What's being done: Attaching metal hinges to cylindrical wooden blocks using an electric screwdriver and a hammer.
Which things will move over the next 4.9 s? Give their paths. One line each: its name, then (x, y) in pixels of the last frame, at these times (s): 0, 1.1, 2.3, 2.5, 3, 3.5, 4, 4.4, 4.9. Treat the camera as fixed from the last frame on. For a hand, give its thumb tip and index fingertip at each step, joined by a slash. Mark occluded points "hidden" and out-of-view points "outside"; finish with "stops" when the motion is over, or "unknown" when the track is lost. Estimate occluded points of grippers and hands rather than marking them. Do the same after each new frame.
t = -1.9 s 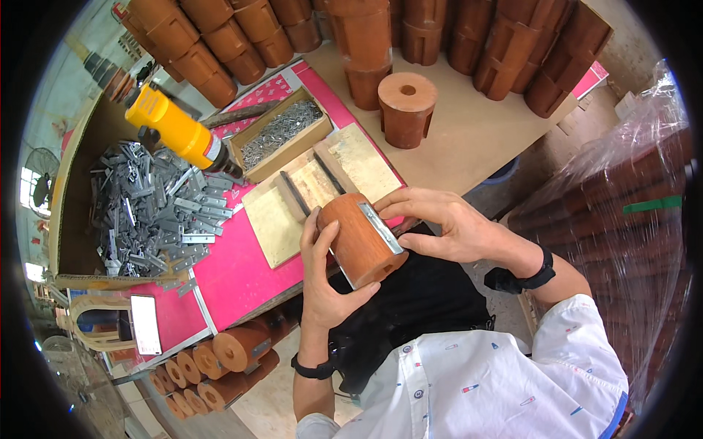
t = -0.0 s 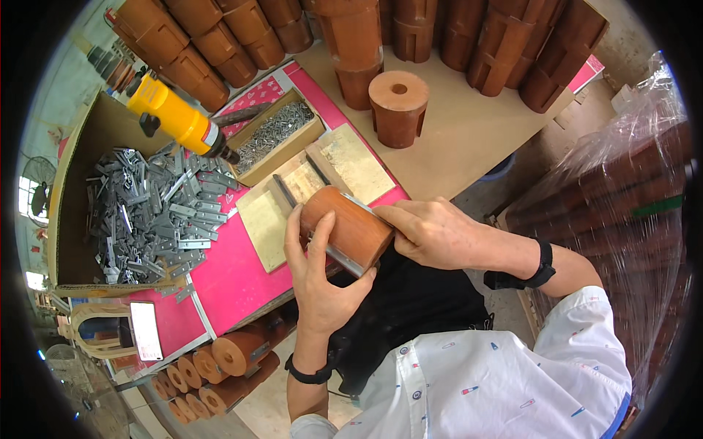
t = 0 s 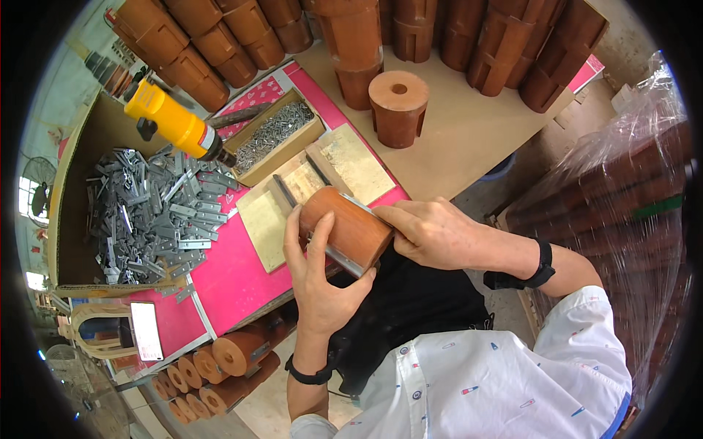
cylindrical wooden block with metal hinges: (346, 229) (318, 212) (324, 193) (329, 194) (331, 194) (314, 190) stops
claw hammer: (239, 115) (239, 115) (208, 123) (224, 120) (188, 119) (247, 38) (396, 194) (262, 205) (271, 184)
left hand: (366, 269)/(332, 214) (353, 240)/(278, 207) (355, 226)/(304, 165) (355, 225)/(312, 170) (358, 226)/(316, 172) (340, 220)/(287, 170) (343, 221)/(284, 163) stops
right hand: (401, 236)/(382, 212) (354, 246)/(345, 180) (253, 103)/(254, 101) (265, 111)/(263, 109) (228, 121)/(232, 108) (351, 60)/(358, 84) (428, 192)/(422, 172) (355, 194)/(348, 162) (346, 191)/(342, 162)

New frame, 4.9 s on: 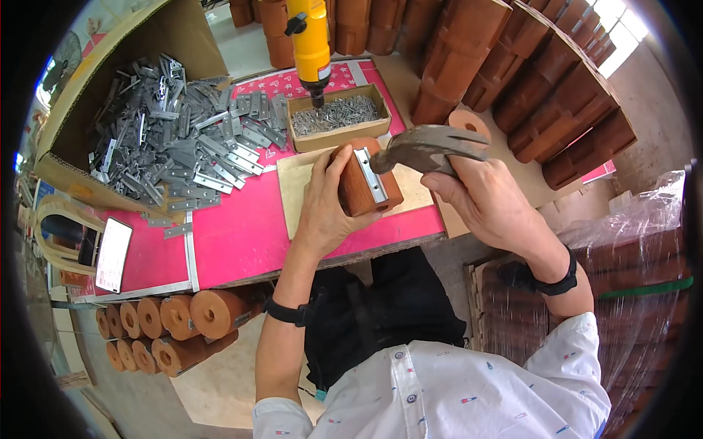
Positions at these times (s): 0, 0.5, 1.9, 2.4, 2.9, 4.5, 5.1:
cylindrical wooden block with metal hinges: (367, 178) (365, 177) (375, 195) (361, 196) (343, 196) (349, 204) (352, 206)
claw hammer: (437, 154) (432, 174) (489, 211) (478, 203) (471, 195) (444, 116) (429, 130)
left hand: (378, 216)/(350, 146) (378, 214)/(347, 144) (386, 226)/(362, 161) (379, 227)/(352, 166) (366, 223)/(335, 168) (357, 243)/(329, 172) (358, 243)/(337, 166)
right hand: (423, 189)/(423, 165) (419, 202)/(433, 189) (471, 220)/(466, 215) (464, 214)/(458, 192) (456, 207)/(456, 206) (442, 145)/(430, 137) (435, 160)/(440, 171)

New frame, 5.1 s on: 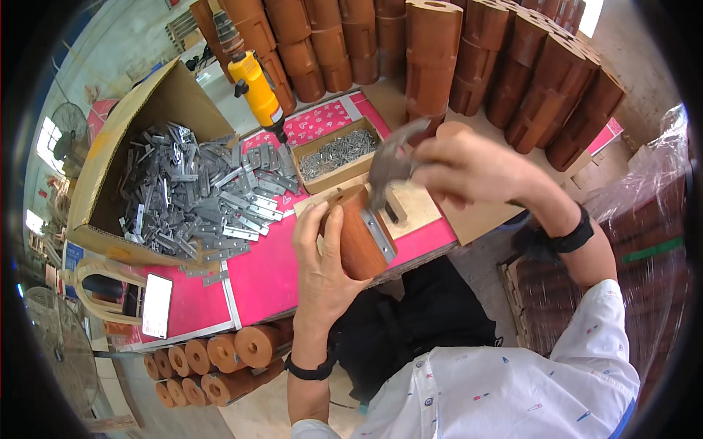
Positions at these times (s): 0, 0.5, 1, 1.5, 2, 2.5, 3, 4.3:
cylindrical wooden block with metal hinges: (360, 235) (354, 233) (373, 230) (401, 237) (402, 241) (384, 233) (375, 231) (370, 206)
claw hammer: (404, 157) (415, 150) (456, 179) (428, 198) (426, 205) (427, 217) (433, 204) hidden
left hand: (375, 266)/(337, 205) (372, 266)/(321, 203) (389, 266)/(331, 201) (410, 280)/(364, 203) (410, 281)/(364, 206) (396, 275)/(348, 203) (390, 268)/(335, 205) (396, 245)/(347, 188)
right hand: (421, 180)/(430, 188) (425, 175)/(428, 181) (454, 184)/(434, 184) (432, 213)/(421, 200) (427, 230)/(426, 200) (424, 245)/(423, 219) (434, 229)/(432, 203) (339, 53)/(313, 74)

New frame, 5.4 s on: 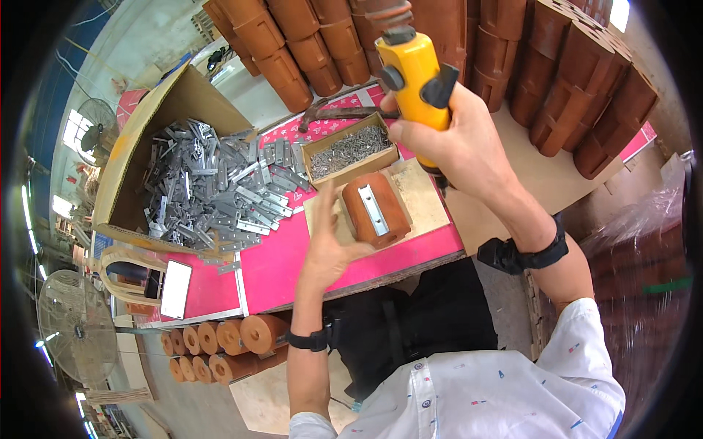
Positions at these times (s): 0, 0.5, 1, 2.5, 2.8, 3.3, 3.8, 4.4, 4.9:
cylindrical wooden block with metal hinges: (376, 209) (376, 209) (376, 209) (376, 209) (376, 209) (376, 209) (376, 209) (376, 209) (363, 235)
yellow electric screwdriver: (420, 93) (446, 105) (472, 106) (335, 114) (330, 113) (329, 110) (333, 106) (326, 115) (322, 123)
left hand: (372, 234)/(330, 181) (334, 166)/(336, 158) (334, 155)/(331, 156) (376, 232)/(368, 212) (379, 233)/(368, 208) (373, 224)/(364, 204) (372, 221)/(363, 201) (369, 224)/(362, 214) (395, 246)/(362, 191)
right hand: (399, 128)/(397, 96) (406, 143)/(416, 111) (431, 146)/(440, 114) (307, 142)/(322, 114) (302, 148)/(317, 118) (294, 152)/(314, 113) (300, 153)/(322, 115) (303, 163)/(324, 119) (307, 176)/(317, 117)

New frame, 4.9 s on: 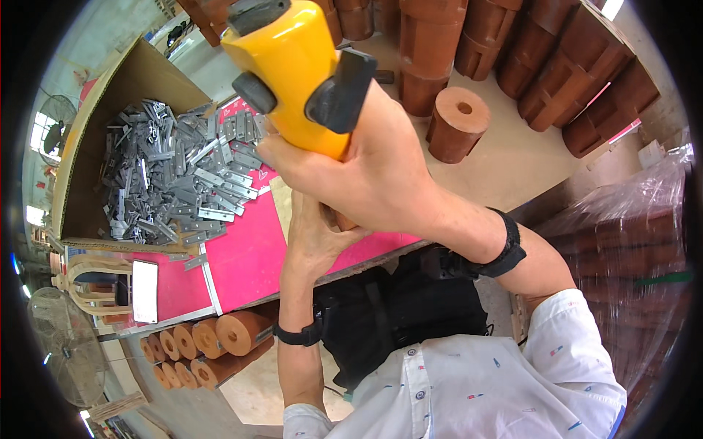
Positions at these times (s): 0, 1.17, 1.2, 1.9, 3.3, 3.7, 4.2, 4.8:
cylindrical wooden block with metal hinges: (343, 219) (360, 199) stops
yellow electric screwdriver: (294, 83) (395, 35) (399, 36) (423, 27) (344, 39) (316, 28) (308, 35) (300, 41)
left hand: (377, 227)/(338, 166) (315, 157)/(299, 128) (310, 148)/(299, 123) (293, 145)/(298, 136) (326, 186)/(326, 178) (343, 183)/(330, 157) stops
right hand: (274, 157)/(287, 78) (328, 84)/(347, 42) (335, 82)/(354, 39) (426, 90)/(427, 49) (296, 67)/(296, 59) (262, 76)/(279, 42) (254, 85)/(278, 47) (259, 95)/(284, 56)

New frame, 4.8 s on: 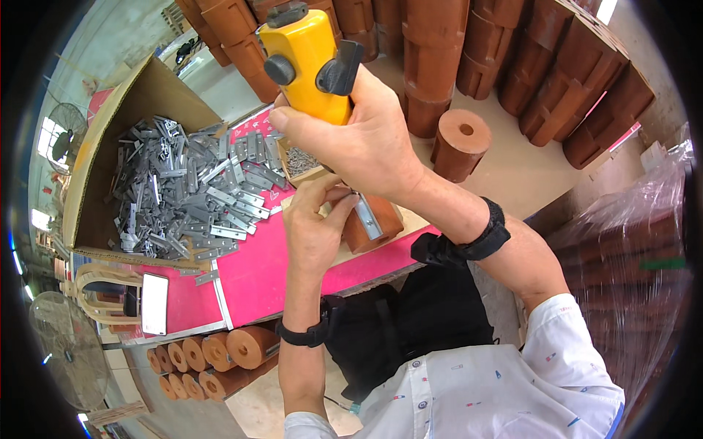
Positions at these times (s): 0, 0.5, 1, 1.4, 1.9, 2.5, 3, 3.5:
yellow electric screwdriver: (311, 72) (298, 84) (293, 79) (287, 85) (295, 87) (298, 89) (350, 68) (355, 60)
left hand: (353, 199)/(344, 177) (352, 201)/(341, 184) (352, 199)/(342, 188) (364, 221)/(335, 187) (382, 251)/(322, 184) (383, 249)/(325, 183) (346, 207)/(337, 187) (345, 194)/(342, 180)
right hand: (275, 124)/(297, 85) (269, 143)/(294, 91) (270, 136)/(293, 85) (267, 147)/(290, 84) (271, 149)/(287, 86) (276, 155)/(290, 90) (301, 88)/(315, 48) (306, 100)/(329, 46)

